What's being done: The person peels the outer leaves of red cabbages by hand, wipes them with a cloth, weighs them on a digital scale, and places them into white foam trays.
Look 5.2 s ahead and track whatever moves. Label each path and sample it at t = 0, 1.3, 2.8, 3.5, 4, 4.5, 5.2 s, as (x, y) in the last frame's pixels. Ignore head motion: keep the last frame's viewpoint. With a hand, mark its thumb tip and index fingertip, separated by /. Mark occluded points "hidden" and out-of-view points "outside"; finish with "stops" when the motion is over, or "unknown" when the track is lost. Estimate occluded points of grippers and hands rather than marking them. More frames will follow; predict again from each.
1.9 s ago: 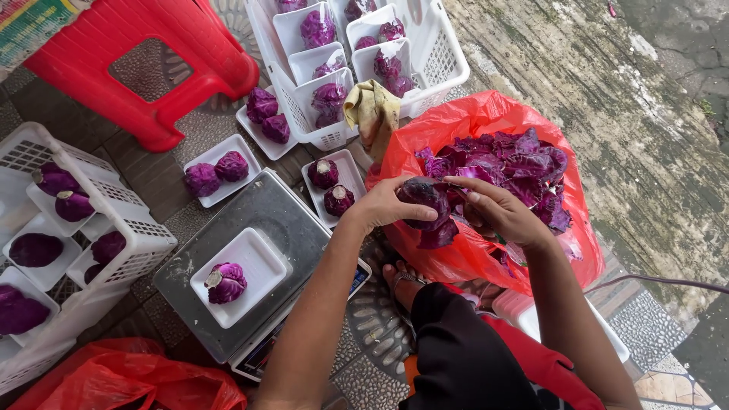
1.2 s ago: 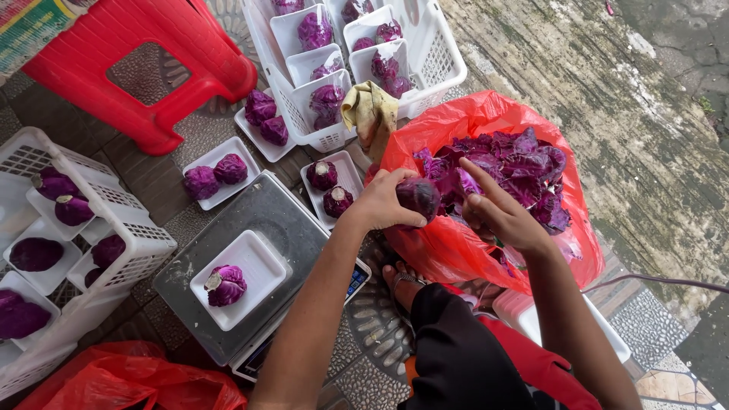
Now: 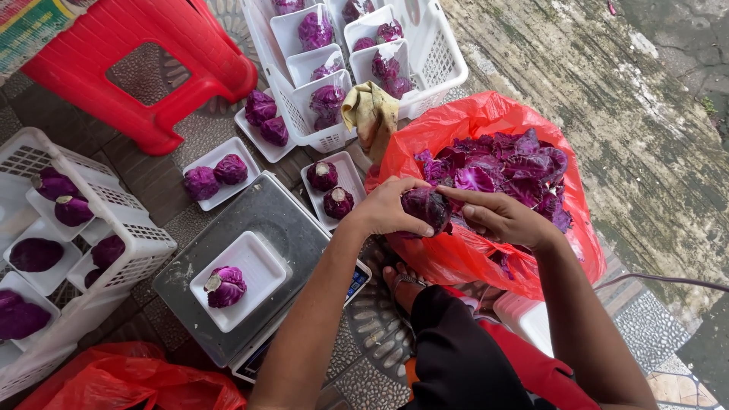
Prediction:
dark red cabbage: (424, 211) (417, 197) (436, 201) (431, 192) stops
left hand: (431, 240)/(430, 188) (427, 230)/(419, 171) (447, 237)/(437, 165) (431, 188)/(425, 167) (431, 198)/(431, 169) (452, 219)/(430, 177) (441, 222)/(428, 177)
right hand: (468, 208)/(443, 191) (495, 182)/(481, 158) (468, 172)/(464, 162) (459, 196)/(461, 158) (460, 169)/(457, 160) (453, 194)/(451, 177) (457, 212)/(450, 181)

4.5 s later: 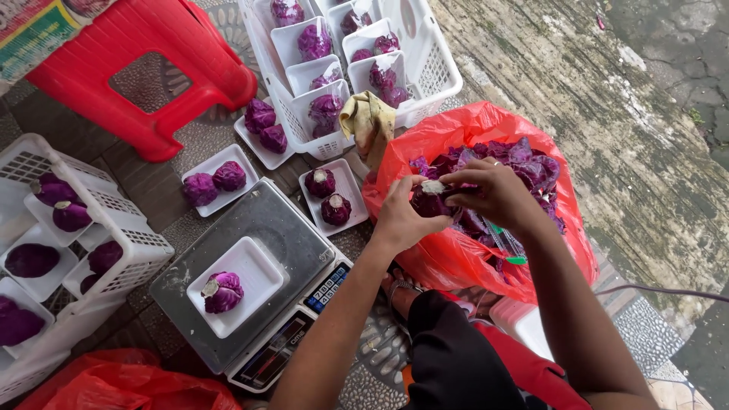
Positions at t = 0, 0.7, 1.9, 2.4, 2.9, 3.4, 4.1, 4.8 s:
dark red cabbage: (431, 199) (427, 201) (410, 194) (416, 192) (421, 181) (416, 183) (411, 185) (395, 195)
left hand: (447, 223)/(426, 182) (436, 226)/(423, 182) (408, 199)/(413, 165) (383, 176)/(422, 183) (393, 177)/(407, 192) (415, 181)/(401, 188) (417, 186)/(396, 190) (366, 196)/(420, 191)
right hand: (448, 199)/(446, 182) (452, 217)/(445, 186) (475, 177)/(471, 165) (468, 177)/(468, 169) (435, 201)/(449, 173) (436, 202)/(444, 179) (440, 194)/(436, 189) (484, 180)/(490, 153)

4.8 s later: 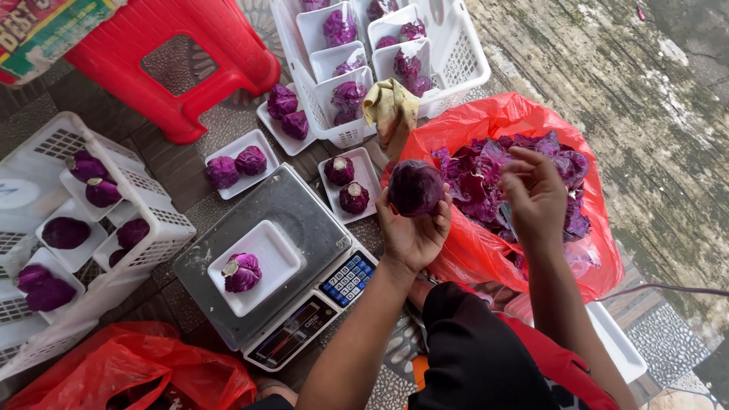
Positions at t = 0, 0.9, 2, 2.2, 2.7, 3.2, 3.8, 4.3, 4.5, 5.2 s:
dark red cabbage: (415, 188) (425, 183) (418, 193) (411, 194) (421, 192) (430, 188) (432, 191) (437, 207) (444, 208) (441, 215)
clear and green utility knife: (516, 228) (516, 228) (516, 228) (516, 228) (534, 211) (468, 213) (466, 211) (526, 197) (547, 213) (547, 213)
left hand: (386, 187)/(440, 185) (402, 191)/(419, 194) (412, 200)/(403, 198) (402, 200)/(400, 200) (411, 198)/(408, 199) (428, 193)/(413, 192) (437, 201)/(412, 195) (436, 211)/(419, 203) (449, 216)/(426, 199) (449, 221)/(421, 206)
right hand: (507, 177)/(515, 149) (456, 190)/(454, 165) (457, 184)/(454, 180) (498, 196)/(507, 183) (529, 221)/(532, 199) (477, 223)/(458, 188) (467, 219)/(452, 186) (502, 198)/(533, 164) (450, 233)/(456, 190) (470, 198)/(463, 187)

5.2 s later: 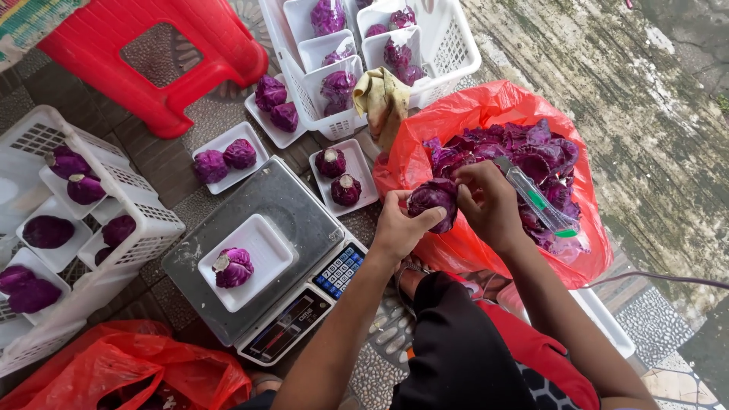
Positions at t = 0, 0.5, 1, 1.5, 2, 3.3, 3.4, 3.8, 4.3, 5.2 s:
dark red cabbage: (434, 205) (427, 208) (433, 198) (424, 187) (425, 191) (424, 196) (420, 197) (406, 205) (332, 214) (257, 236)
small purple cabbage: (232, 268) (232, 268) (232, 268) (232, 268) (232, 268) (232, 268) (232, 268) (232, 268) (232, 268) (223, 253)
left hand: (442, 210)/(414, 196) (440, 212)/(409, 198) (456, 217)/(423, 181) (426, 175)/(412, 188) (440, 186)/(408, 188) (437, 188)/(416, 178) (442, 186)/(414, 179) (391, 194)/(414, 192) (300, 199)/(339, 185) (247, 247)/(214, 244)
right hand: (463, 187)/(456, 176) (444, 194)/(444, 189) (472, 178)/(475, 178) (438, 207)/(449, 179) (444, 202)/(444, 193) (460, 180)/(461, 178) (450, 188)/(453, 188) (486, 156)/(492, 152) (358, 245)/(288, 185) (254, 244)/(275, 213)

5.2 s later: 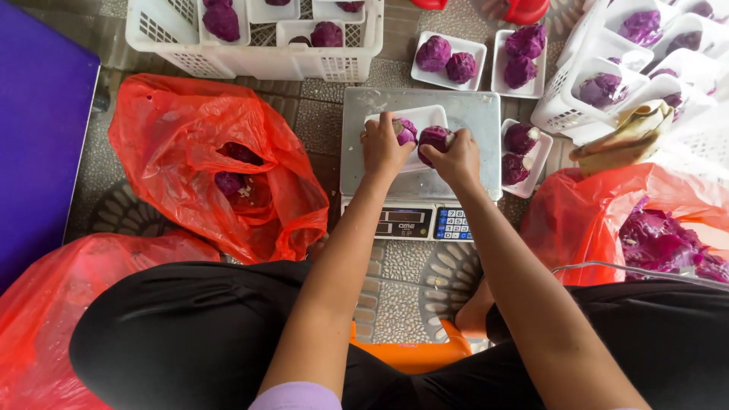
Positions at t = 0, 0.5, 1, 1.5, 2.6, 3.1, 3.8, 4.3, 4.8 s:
dark red cabbage: (435, 145) (425, 128) (426, 128) (426, 128) (426, 119) (402, 62) outside outside outside
small purple cabbage: (403, 133) (398, 141) (388, 148) (388, 148) (392, 132) (358, 70) (453, 21) (442, 4) (424, 13)
white foam tray: (410, 134) (410, 134) (410, 134) (410, 134) (406, 124) (382, 59) (480, 3) outside outside
red plastic stool: (484, 6) (484, 6) (484, 6) (484, 6) (484, 6) (484, 6) (484, 6) (484, 6) outside
left hand: (410, 145)/(392, 120) (396, 149)/(402, 129) (304, 108)/(282, 79) (275, 108)/(258, 90) (402, 119)/(369, 134) (366, 43)/(348, 64) outside/(436, 15) outside outside
right hand: (422, 148)/(453, 141) (422, 134)/(446, 124) (493, 95)/(495, 108) (512, 111)/(512, 124) (438, 112)/(454, 106) (435, 82)/(444, 76) (508, 114)/(495, 109) (506, 64)/(509, 67) outside/(497, 10)

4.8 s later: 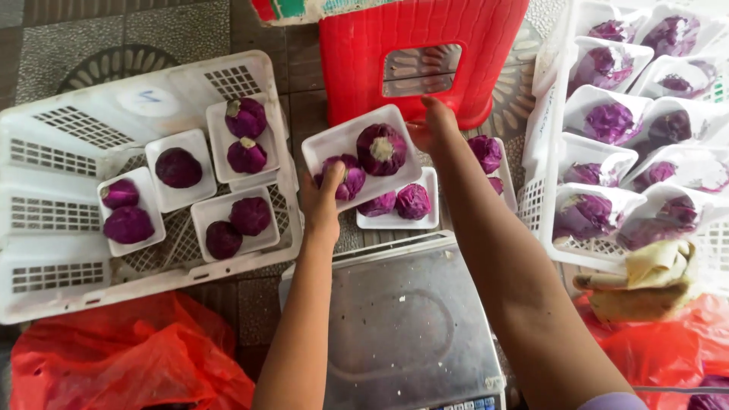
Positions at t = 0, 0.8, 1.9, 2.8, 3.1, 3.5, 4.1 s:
dark red cabbage: (382, 149) (381, 111) hidden hidden hidden hidden hidden
small purple cabbage: (343, 178) (352, 139) hidden hidden (362, 196) stops
white foam tray: (362, 157) (366, 123) (363, 191) stops
red plastic stool: (416, 63) (408, 38) stops
left hand: (347, 158)/(319, 155) (353, 124)/(339, 132) (89, 357)/(104, 374) outside outside outside outside
right hand: (422, 96)/(432, 115) (437, 58)/(435, 57) outside outside outside outside outside

